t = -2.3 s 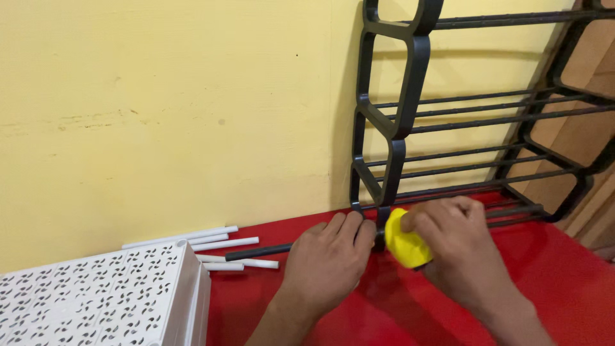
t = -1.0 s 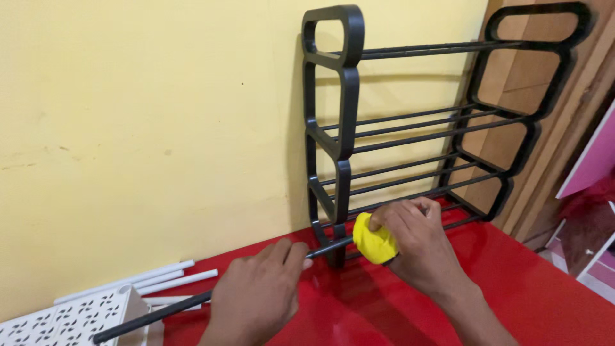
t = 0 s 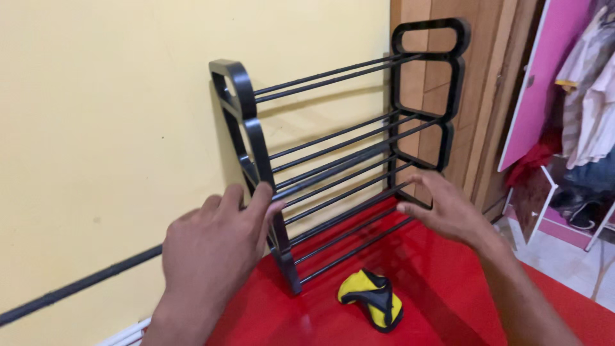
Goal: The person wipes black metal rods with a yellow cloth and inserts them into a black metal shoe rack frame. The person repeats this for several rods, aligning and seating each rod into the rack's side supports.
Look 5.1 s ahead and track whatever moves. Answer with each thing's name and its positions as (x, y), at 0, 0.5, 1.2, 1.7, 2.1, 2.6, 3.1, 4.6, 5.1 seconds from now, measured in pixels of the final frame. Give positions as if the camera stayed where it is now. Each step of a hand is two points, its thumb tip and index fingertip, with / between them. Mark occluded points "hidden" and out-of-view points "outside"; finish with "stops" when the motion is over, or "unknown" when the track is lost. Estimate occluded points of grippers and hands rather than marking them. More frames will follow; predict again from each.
black metal rod: (231, 219) (328, 78) (342, 78) (345, 85) (348, 90) (354, 87) (358, 84) (354, 83) (357, 78)
black shoe rack: (346, 159) (346, 159) (346, 153) (347, 156) (350, 155) (348, 154) (349, 142) (358, 142) (362, 138)
left hand: (275, 212)/(259, 192) (362, 75)/(359, 76) (384, 74)/(364, 76) (367, 78)/(364, 83) (367, 82)/(367, 84) (375, 84)/(375, 81) (257, 31)/(254, 48) (226, 74)/(233, 82) (250, 66)/(223, 41)
right hand: (399, 208)/(407, 180) (455, 85)/(484, 54) (445, 76)/(451, 54) (447, 74)/(450, 55) (447, 72)/(451, 53) (449, 66)/(452, 48) (437, 66)/(437, 49) (267, 110)/(245, 108) (410, 41)/(411, 23)

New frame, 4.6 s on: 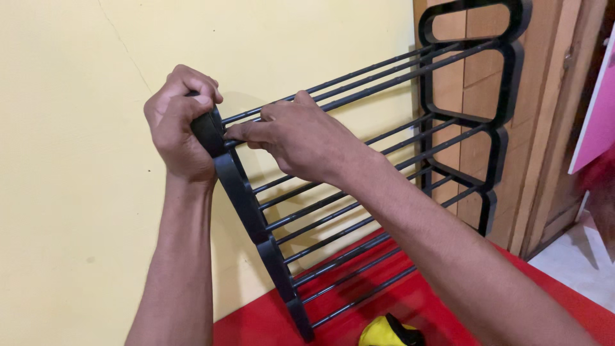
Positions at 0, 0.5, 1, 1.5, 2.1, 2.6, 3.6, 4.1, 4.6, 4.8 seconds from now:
black shoe rack: (370, 178) (379, 179) (367, 178) (360, 165) (379, 168) (363, 167) (352, 181) (359, 171) stops
left hand: (196, 102)/(208, 109) (217, 94)/(188, 60) (187, 135)/(215, 114) (190, 128)/(226, 116) (224, 182)/(247, 185) (235, 211)/(258, 205) (254, 257)/(274, 239) (259, 269)/(277, 254) (269, 284)/(283, 268) (273, 286)/(288, 274)
right hand: (258, 135)/(233, 133) (447, 28)/(448, 2) (490, 28)/(480, 41) (488, 18)/(476, 23) (486, 85)/(479, 72) (473, 112)/(458, 106) (466, 174)/(457, 161) (469, 177)/(468, 173) (464, 220)/(455, 212) (469, 218)/(459, 211)

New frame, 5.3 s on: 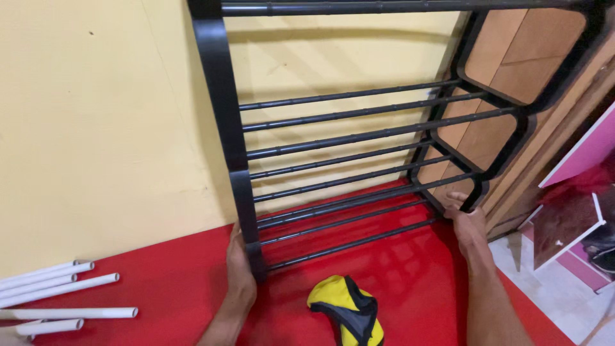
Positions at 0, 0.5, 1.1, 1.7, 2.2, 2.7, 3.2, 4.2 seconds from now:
yellow and black cloth: (348, 308) (348, 308) (348, 308) (348, 308) (348, 308) (348, 308) (348, 308) (339, 291)
black shoe rack: (370, 127) (313, 162) outside stops
white perforated plastic tray: outside outside outside outside outside outside outside (256, 292)
left hand: (236, 230)/(243, 218) (259, 276)/(255, 254) (266, 281)/(253, 254) (157, 293)/(138, 256) outside outside outside outside
right hand: (450, 209)/(451, 197) (454, 208)/(476, 209) (462, 219)/(480, 203) (303, 275)/(295, 276) (147, 331)/(133, 321) outside/(19, 324) outside (327, 309)/(333, 279)

